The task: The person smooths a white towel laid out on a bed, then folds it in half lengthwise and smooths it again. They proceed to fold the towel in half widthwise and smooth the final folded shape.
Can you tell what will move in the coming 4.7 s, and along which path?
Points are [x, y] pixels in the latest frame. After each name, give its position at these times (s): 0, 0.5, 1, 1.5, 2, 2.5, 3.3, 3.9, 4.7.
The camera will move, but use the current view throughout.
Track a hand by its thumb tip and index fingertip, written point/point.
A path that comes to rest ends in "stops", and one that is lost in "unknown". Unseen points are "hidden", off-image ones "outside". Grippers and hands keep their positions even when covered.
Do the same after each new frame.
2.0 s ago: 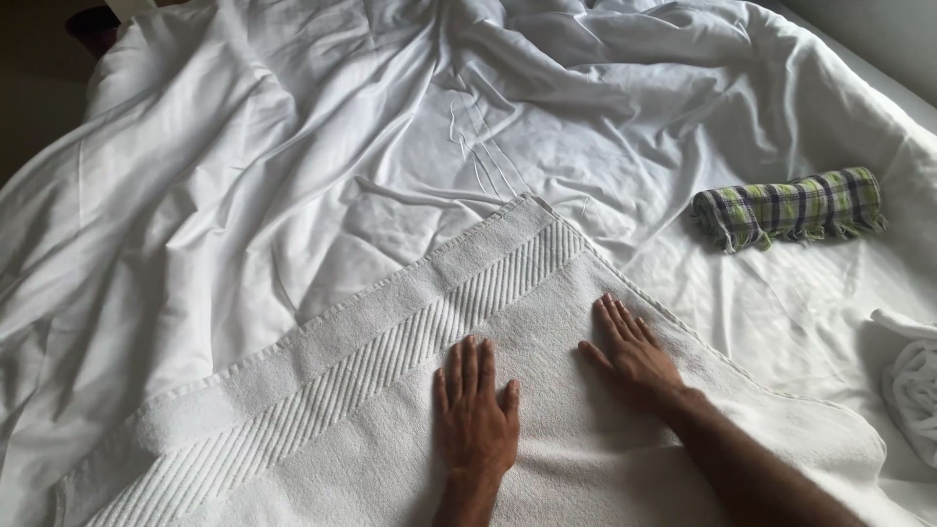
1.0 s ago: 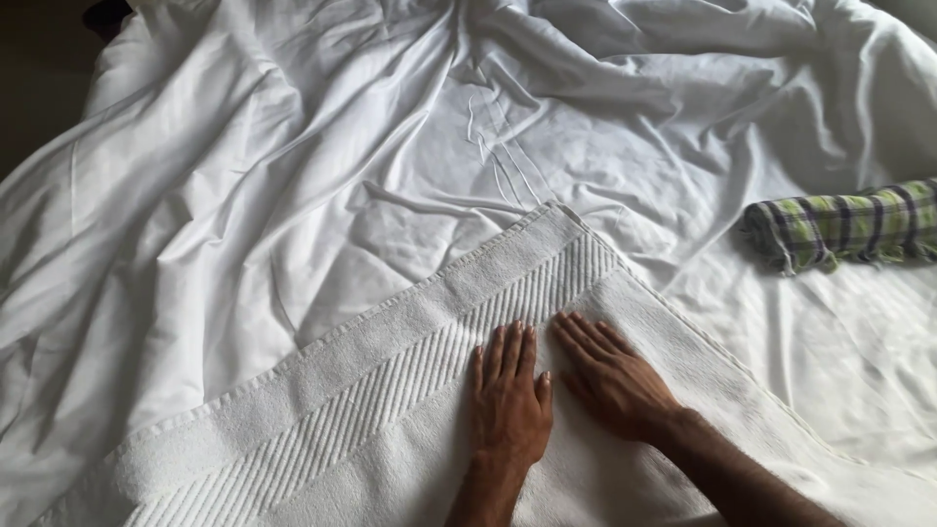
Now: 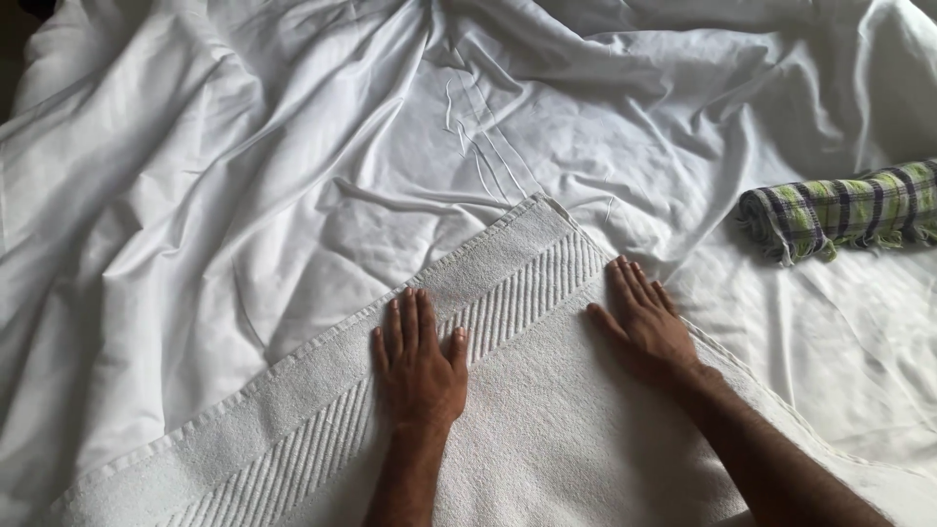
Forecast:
left hand: [460, 331]/[416, 290] [502, 315]/[477, 270] [452, 297]/[417, 253] [423, 291]/[364, 259] [470, 294]/[442, 249] [416, 306]/[372, 274] [393, 408]/[345, 369] [501, 452]/[472, 398] [497, 492]/[431, 447]
right hand: [594, 308]/[620, 261] [508, 328]/[497, 282] [533, 283]/[547, 232] [548, 255]/[577, 214] [472, 276]/[474, 226] [533, 261]/[547, 218] [609, 321]/[632, 275] [522, 435]/[514, 369] [592, 369]/[629, 324]

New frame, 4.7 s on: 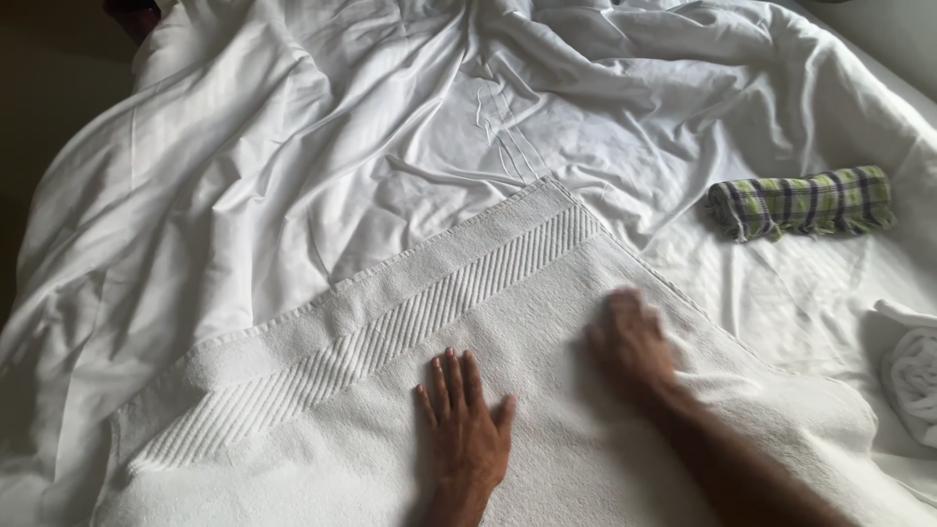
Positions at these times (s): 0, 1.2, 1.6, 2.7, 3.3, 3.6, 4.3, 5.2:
left hand: [512, 396]/[462, 353] [496, 403]/[459, 358] [489, 401]/[446, 358] [538, 336]/[512, 295] [508, 315]/[472, 279] [574, 314]/[556, 268] [559, 299]/[529, 261] [547, 387]/[514, 340]
right hand: [594, 323]/[628, 291] [597, 372]/[610, 316] [641, 344]/[652, 303] [605, 333]/[611, 286] [615, 303]/[642, 263] [568, 303]/[565, 262] [594, 275]/[616, 243] [677, 337]/[700, 302]

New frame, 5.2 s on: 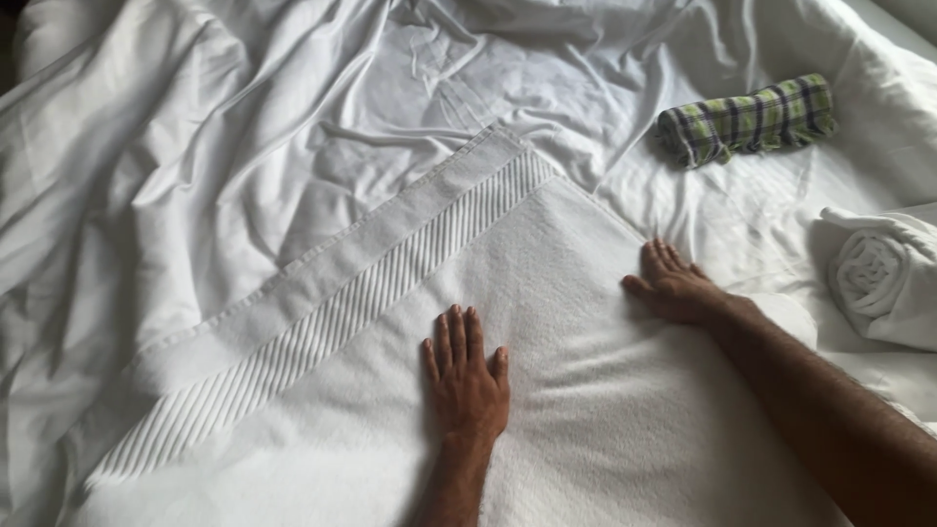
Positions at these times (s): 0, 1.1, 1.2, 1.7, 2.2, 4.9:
white bath towel with ribbed border: [512, 388] [512, 388] [512, 388] [512, 388] [512, 388] [460, 170]
left hand: [504, 349]/[467, 308] [534, 415]/[505, 364] [519, 413]/[490, 362] [501, 431]/[459, 380] [278, 442]/[233, 410] [299, 346]/[257, 349]
right hand: [627, 281]/[646, 244] [672, 344]/[664, 314] [675, 339]/[672, 312] [672, 406]/[652, 348] [660, 358]/[656, 303] [696, 204]/[744, 196]

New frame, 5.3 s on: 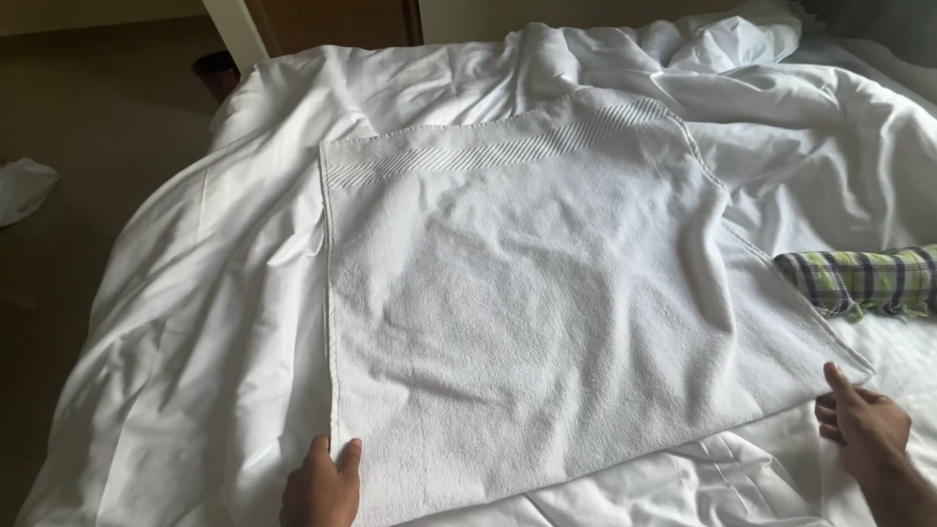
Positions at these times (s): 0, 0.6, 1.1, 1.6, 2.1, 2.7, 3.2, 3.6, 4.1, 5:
white bath towel with ribbed border: [542, 293] [546, 298] [545, 293] [551, 304] [542, 296] [478, 318] [475, 323] [458, 332] [436, 337] [445, 353]
right hand: [828, 371]/[837, 393] [878, 401]/[875, 424] [846, 392]/[850, 409] [823, 357]/[836, 363] [774, 340]/[777, 342] [450, 412]/[419, 387] [455, 461]/[428, 430] [581, 441]/[536, 397] [609, 436]/[600, 400] [704, 385]/[665, 350]

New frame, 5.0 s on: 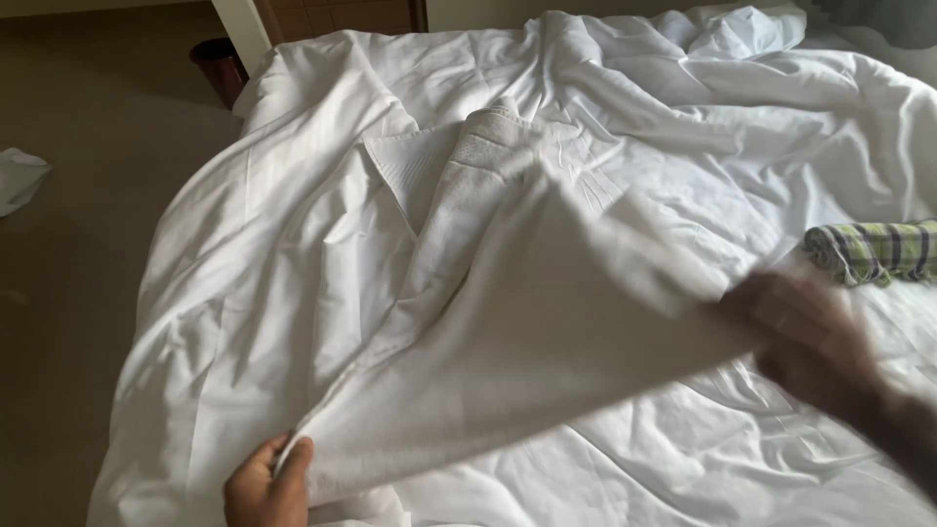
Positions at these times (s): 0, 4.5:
white bath towel with ribbed border: [505, 315] [576, 320]
left hand: [298, 438]/[288, 434] [323, 505]/[306, 514]
right hand: [762, 336]/[728, 304] [927, 404]/[923, 425]

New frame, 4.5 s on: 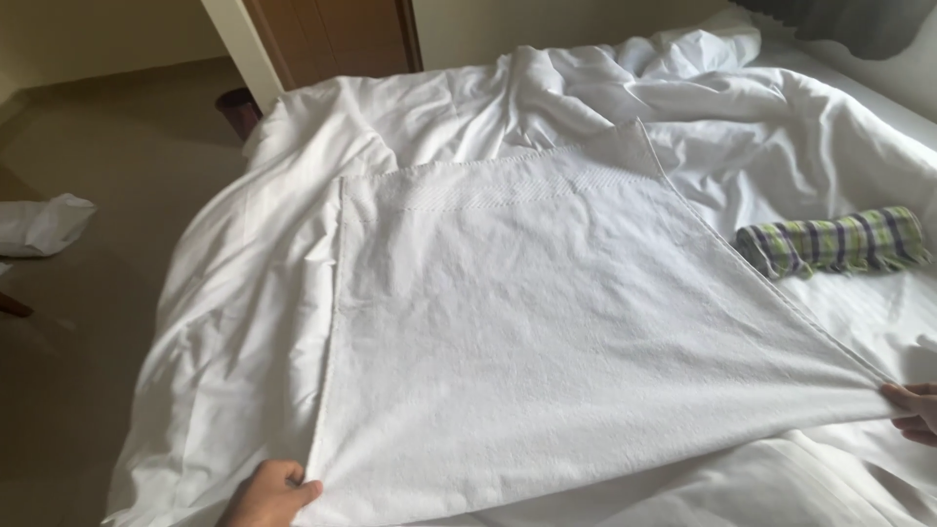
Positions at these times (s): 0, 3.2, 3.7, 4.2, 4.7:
white bath towel with ribbed border: [545, 322] [514, 306] [514, 302] [514, 302] [524, 286]
left hand: [315, 486]/[301, 495] [318, 236]/[312, 246] [371, 319]/[353, 283] [314, 401]/[294, 373] [335, 369]/[305, 385]
right hand: [880, 392]/[882, 414] [717, 188]/[723, 203] [679, 283]/[688, 247] [735, 331]/[772, 312] [772, 316]/[766, 339]

